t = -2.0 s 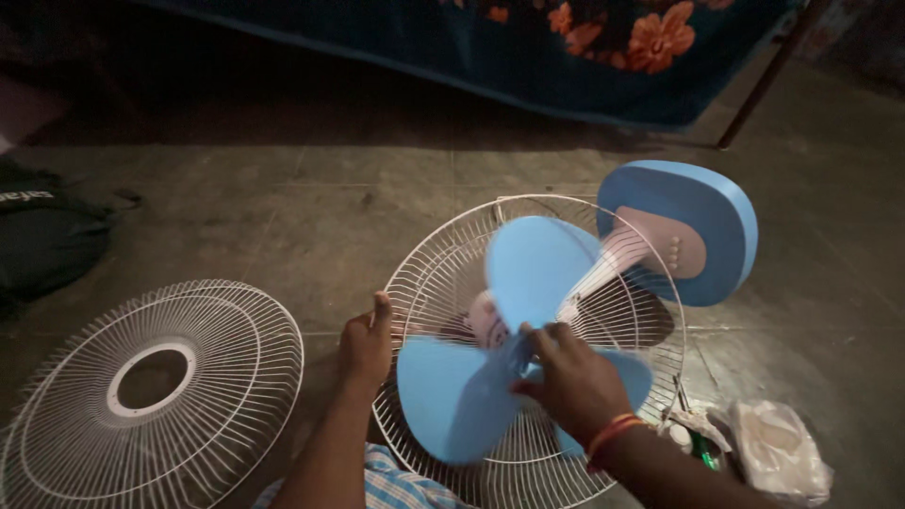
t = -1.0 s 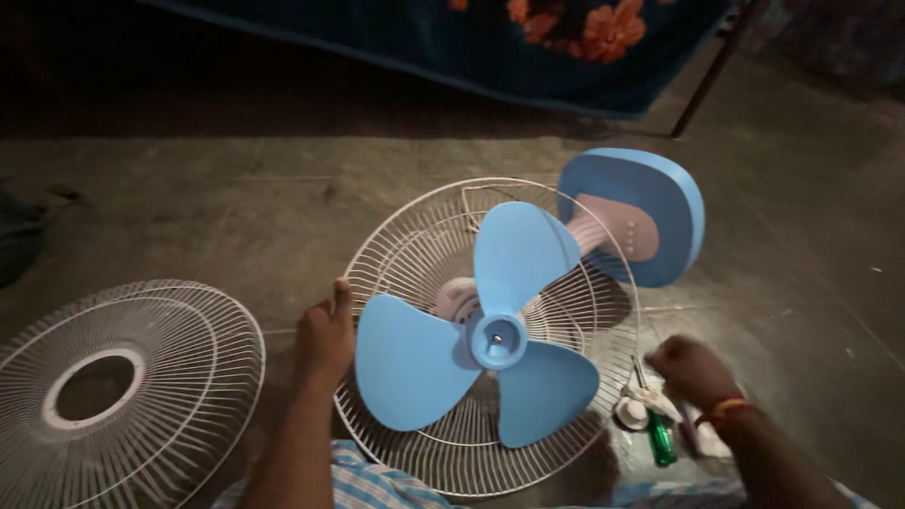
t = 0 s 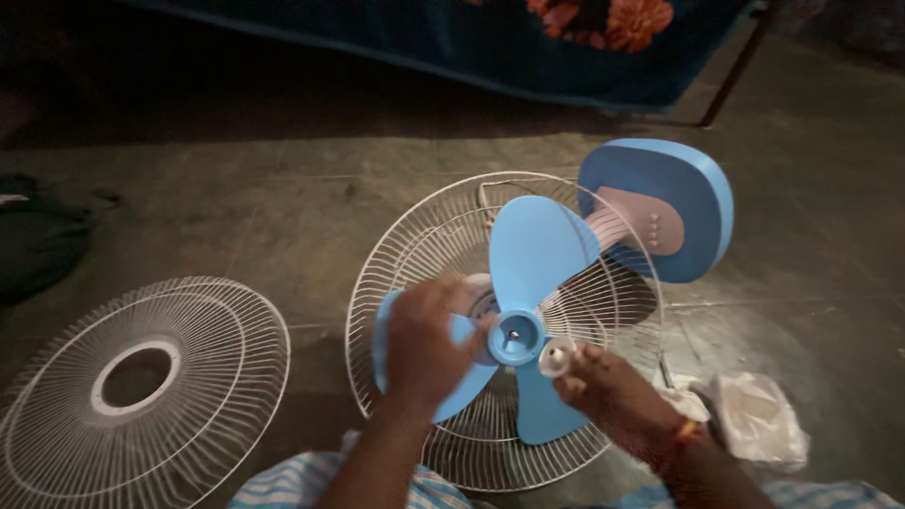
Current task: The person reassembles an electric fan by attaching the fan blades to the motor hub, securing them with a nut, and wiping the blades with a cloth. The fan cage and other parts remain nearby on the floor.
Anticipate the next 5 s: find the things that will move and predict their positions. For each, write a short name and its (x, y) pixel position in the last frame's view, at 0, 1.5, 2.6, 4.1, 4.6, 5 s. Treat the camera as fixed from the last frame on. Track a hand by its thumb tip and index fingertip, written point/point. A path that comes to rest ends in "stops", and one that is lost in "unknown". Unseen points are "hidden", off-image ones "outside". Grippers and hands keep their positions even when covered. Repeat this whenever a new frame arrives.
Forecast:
white blade lock nut: (556, 359) (504, 327) (512, 328) (534, 328) (535, 328) (548, 327)
left hand: (492, 319)/(460, 281) (508, 341)/(476, 316) stops
right hand: (572, 349)/(555, 353) (521, 330)/(544, 324) (505, 343)/(536, 347) (516, 352)/(537, 343) (525, 348)/(519, 336) (534, 351)/(517, 319)

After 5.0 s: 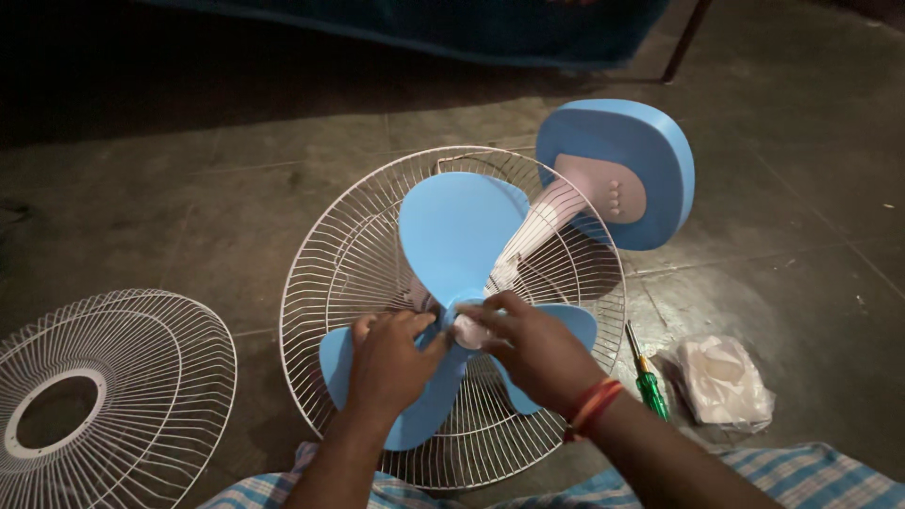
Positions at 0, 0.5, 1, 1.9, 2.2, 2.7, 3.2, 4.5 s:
right hand: (481, 346)/(462, 314) (461, 347)/(482, 329) (465, 356)/(469, 333) (464, 349)/(488, 333) (463, 346)/(460, 324) (478, 345)/(474, 312) (472, 348)/(492, 333) (474, 339)/(487, 329)

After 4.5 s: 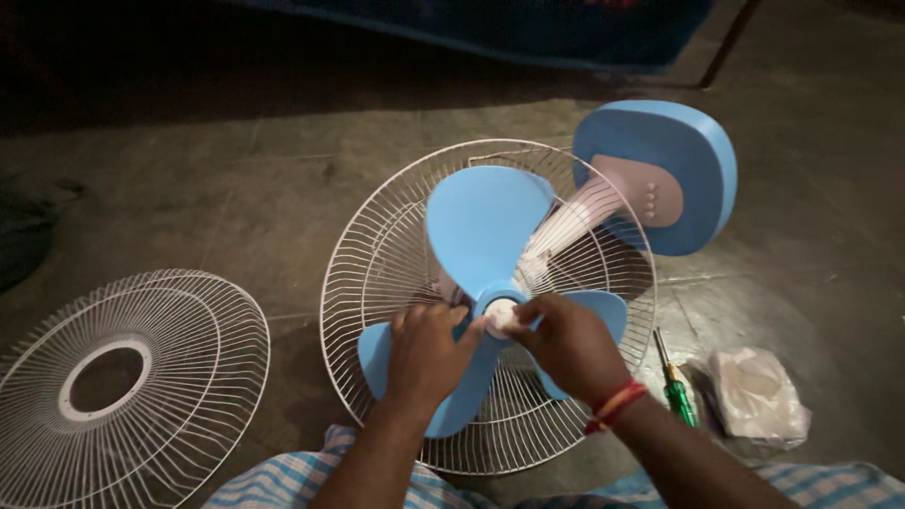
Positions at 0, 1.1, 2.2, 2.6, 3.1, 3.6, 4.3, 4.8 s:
small white cloth scrap: hidden (662, 427) (469, 369) (520, 352) (503, 364) (510, 370) (542, 370) hidden
left hand: (485, 322)/(463, 310) (422, 292)/(401, 282) (457, 375)/(453, 363) (463, 380)/(457, 370) (462, 379)/(461, 370) (448, 367)/(451, 360) (352, 293)/(346, 312) (350, 292)/(343, 312)
right hand: (512, 333)/(524, 323) (657, 408)/(677, 388) (485, 395)/(475, 369) (530, 371)/(534, 371) (519, 382)/(519, 377) (511, 393)/(521, 387) (539, 385)/(545, 376) (524, 425)/(519, 428)

